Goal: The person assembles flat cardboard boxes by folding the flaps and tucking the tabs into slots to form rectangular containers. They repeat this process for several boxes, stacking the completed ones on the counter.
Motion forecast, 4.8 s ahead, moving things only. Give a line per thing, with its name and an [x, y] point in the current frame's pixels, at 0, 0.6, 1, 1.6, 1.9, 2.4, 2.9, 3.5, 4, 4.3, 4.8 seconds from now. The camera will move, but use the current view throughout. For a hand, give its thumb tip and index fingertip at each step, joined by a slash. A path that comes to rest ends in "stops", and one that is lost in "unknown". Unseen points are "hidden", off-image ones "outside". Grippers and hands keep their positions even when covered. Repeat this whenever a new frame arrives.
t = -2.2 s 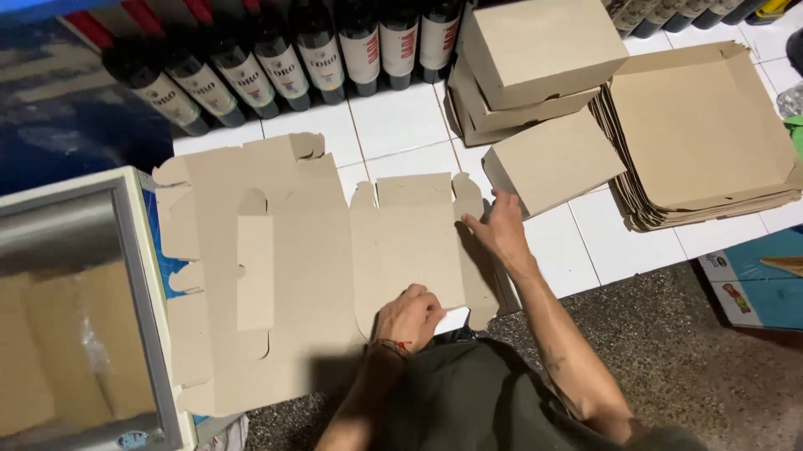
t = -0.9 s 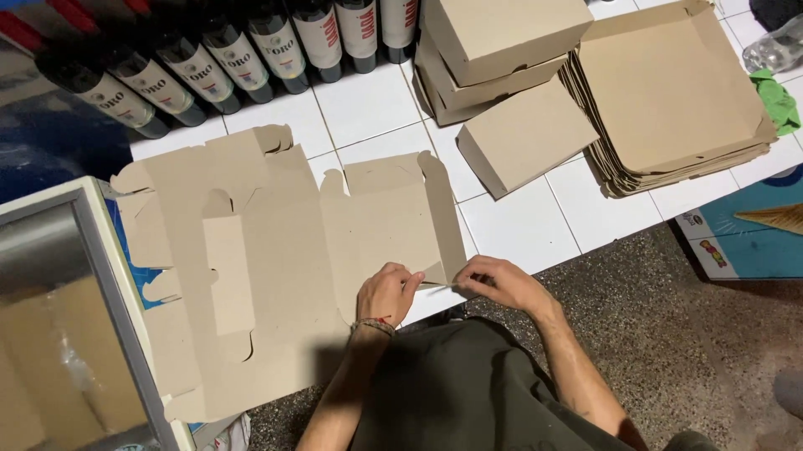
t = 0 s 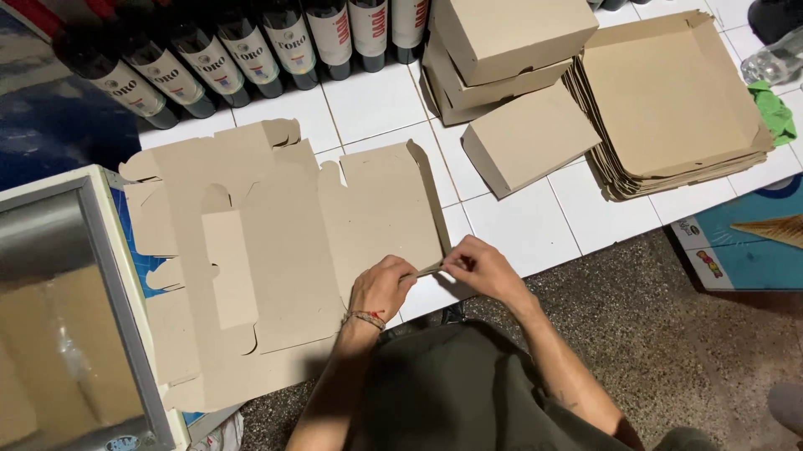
brown cardboard folding box: [334, 244] [338, 239] [342, 235] [348, 239] [346, 243] [343, 250] [342, 249] [338, 256] [345, 254] [354, 248] [362, 241]
left hand: [415, 281]/[414, 277] [411, 226]/[410, 225] [401, 167]/[390, 143] [395, 184]/[401, 184] [397, 187]/[404, 186] [406, 182]/[408, 177] [295, 202]/[283, 190] [299, 310]/[291, 295] [349, 202]/[327, 182] [342, 193]/[340, 189] [370, 183]/[370, 183]
right hand: [449, 269]/[450, 265] [426, 185]/[436, 162] [438, 172]/[432, 162] [458, 168]/[453, 163] [456, 169]/[452, 168] [433, 179]/[430, 175] [437, 174]/[425, 167] [394, 306]/[392, 301] [390, 215]/[385, 199] [399, 182]/[389, 175] [398, 179]/[389, 178]

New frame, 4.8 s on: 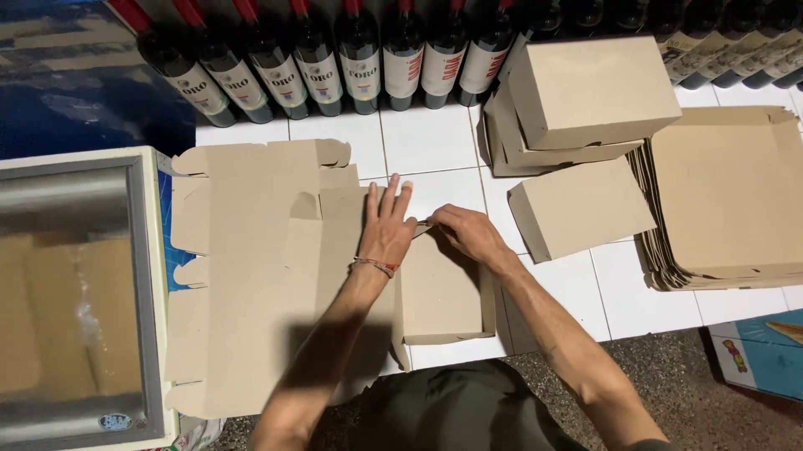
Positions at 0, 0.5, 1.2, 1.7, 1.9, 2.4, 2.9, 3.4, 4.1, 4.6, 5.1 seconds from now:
brown cardboard folding box: [394, 282] [401, 277] [396, 277] [392, 273] [392, 274] [395, 273] [398, 274] [406, 269] [420, 256] [429, 253] [435, 257]
left hand: [413, 225]/[413, 225] [407, 233]/[408, 218] [401, 346]/[396, 346] [403, 331]/[392, 333] [407, 331]/[398, 332] [421, 327]/[410, 325] [293, 345]/[314, 321] [336, 339]/[329, 334] [361, 334]/[359, 327] [388, 320]/[378, 326] [367, 261]/[337, 233]
right hand: [443, 227]/[434, 225] [443, 219]/[434, 207] [446, 336]/[447, 335] [442, 327]/[439, 327] [438, 328]/[437, 329] [438, 328]/[437, 325] [446, 331]/[444, 317] [394, 390]/[387, 333] [406, 322]/[401, 324] [408, 317]/[399, 306] [405, 342]/[401, 336]

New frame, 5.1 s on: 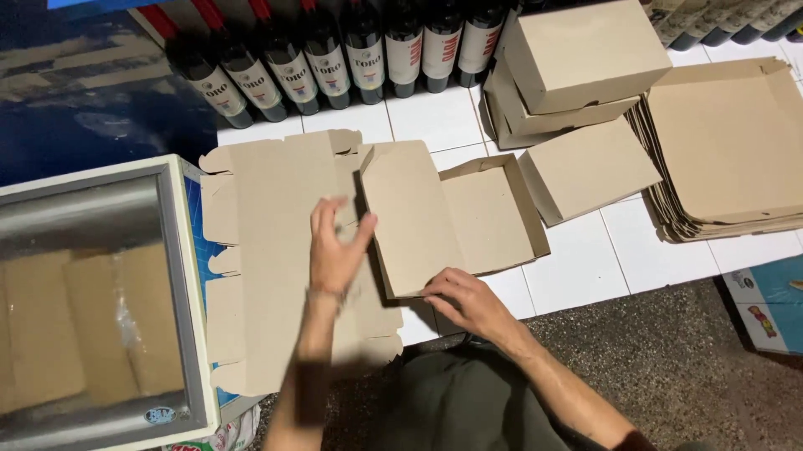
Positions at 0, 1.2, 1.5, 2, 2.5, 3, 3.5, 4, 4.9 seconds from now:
brown cardboard folding box: [447, 218] [435, 233] [436, 233] [435, 235] [439, 239] [441, 235] [429, 231] [421, 230] [398, 227]
left hand: [384, 224]/[354, 204] [345, 173]/[343, 172] [337, 180]/[340, 185] [339, 184]/[341, 183] [366, 185]/[371, 179] [378, 203]/[349, 192] [352, 192]/[336, 194] [348, 187]/[342, 199] [397, 179]/[360, 179]
right hand: [427, 300]/[423, 295] [403, 168]/[399, 160] [398, 165]/[397, 158] [403, 174]/[396, 166] [398, 182]/[392, 177] [399, 168]/[391, 158] [506, 241]/[528, 230] [494, 251]/[513, 231] [407, 284]/[432, 226]

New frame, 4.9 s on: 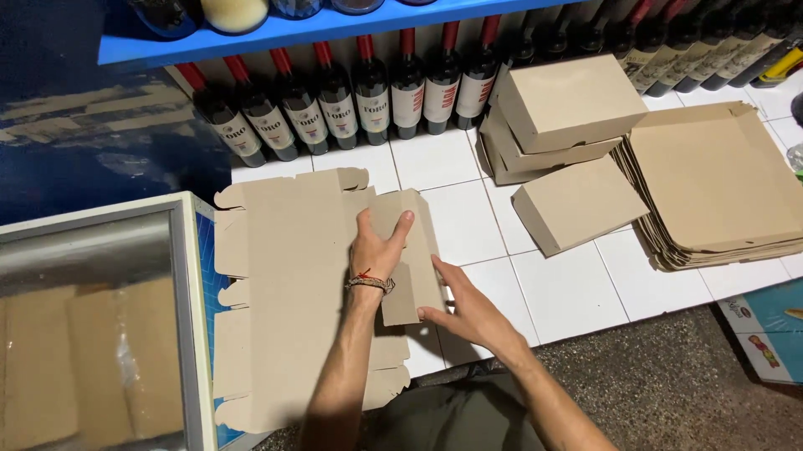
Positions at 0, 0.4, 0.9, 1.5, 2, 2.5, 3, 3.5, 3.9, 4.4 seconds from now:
brown cardboard folding box: [406, 257] [438, 253] [539, 239] [590, 196] [594, 197] [586, 194] stops
left hand: [407, 211]/[370, 211] [431, 253]/[422, 233] [494, 318]/[501, 307] [546, 288]/[532, 264] [571, 255]/[526, 227] [546, 247]/[534, 234] [492, 295]/[487, 285] [244, 379]/[208, 381] [246, 380]/[211, 379] [241, 373]/[237, 377]
right hand: [417, 310]/[439, 255] [457, 264]/[457, 249] [572, 270]/[579, 257] [637, 234]/[621, 252] [654, 206]/[651, 196] [635, 225]/[642, 228] [621, 244]/[627, 244] [407, 315]/[407, 301] [366, 343]/[388, 309] [375, 336]/[383, 328]

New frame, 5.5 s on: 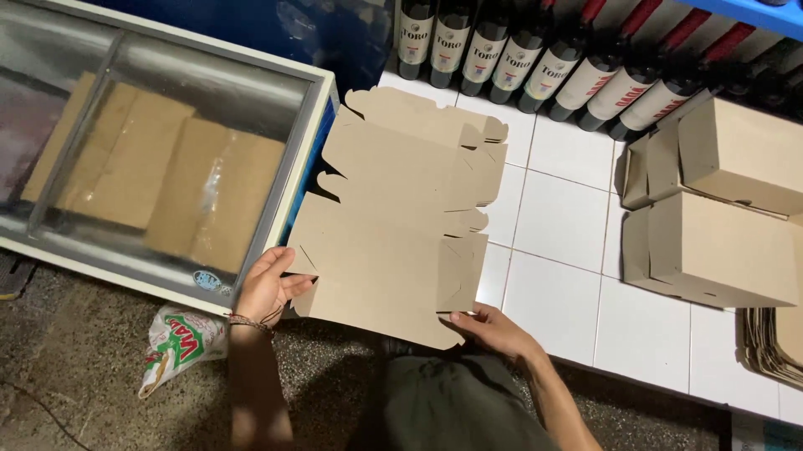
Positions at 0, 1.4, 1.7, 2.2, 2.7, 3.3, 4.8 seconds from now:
brown cardboard folding box: [395, 215] [460, 207] [465, 203] [465, 203] [461, 206] [454, 215] [465, 209]
left hand: [290, 252]/[293, 255] [473, 285]/[472, 262] [490, 285]/[478, 277] [500, 280]/[491, 280] [503, 288]/[495, 290] [550, 203]/[551, 182] [545, 193]/[557, 181]
right hand: [450, 313]/[449, 316] [528, 330]/[516, 302] [525, 309]/[521, 302] [531, 296]/[533, 297] [539, 287]/[547, 292] [574, 223]/[590, 222] [586, 225]/[583, 213]

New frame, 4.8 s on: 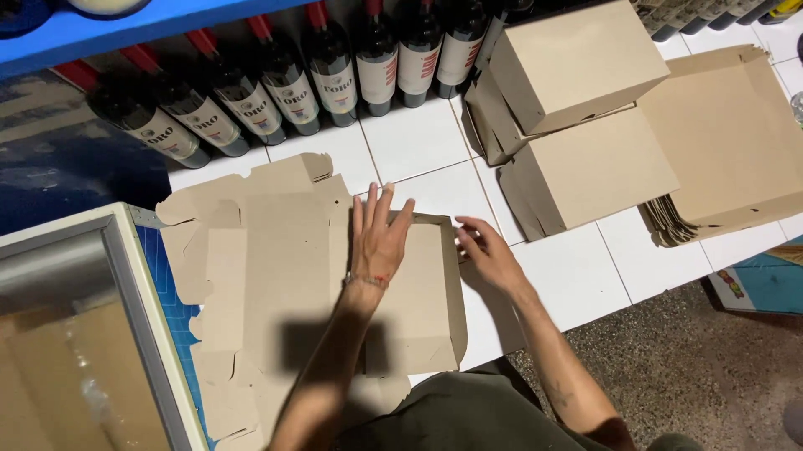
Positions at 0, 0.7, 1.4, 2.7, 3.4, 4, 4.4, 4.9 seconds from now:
brown cardboard folding box: [345, 286] [336, 292] [340, 293] [352, 284] [361, 286] [362, 284] [370, 298] [373, 292]
left hand: [408, 225]/[412, 207] [428, 356]/[416, 355] [431, 332]/[417, 336] [373, 351]/[372, 338] [395, 329]/[385, 333] [414, 320]/[409, 322] [408, 329]/[387, 334] [365, 223]/[354, 211]
right hand: [463, 237]/[455, 221] [469, 348]/[458, 345] [452, 339]/[453, 335] [444, 324]/[443, 317] [437, 320]/[437, 312] [435, 322]/[435, 316] [439, 346]/[441, 337] [407, 231]/[397, 205]

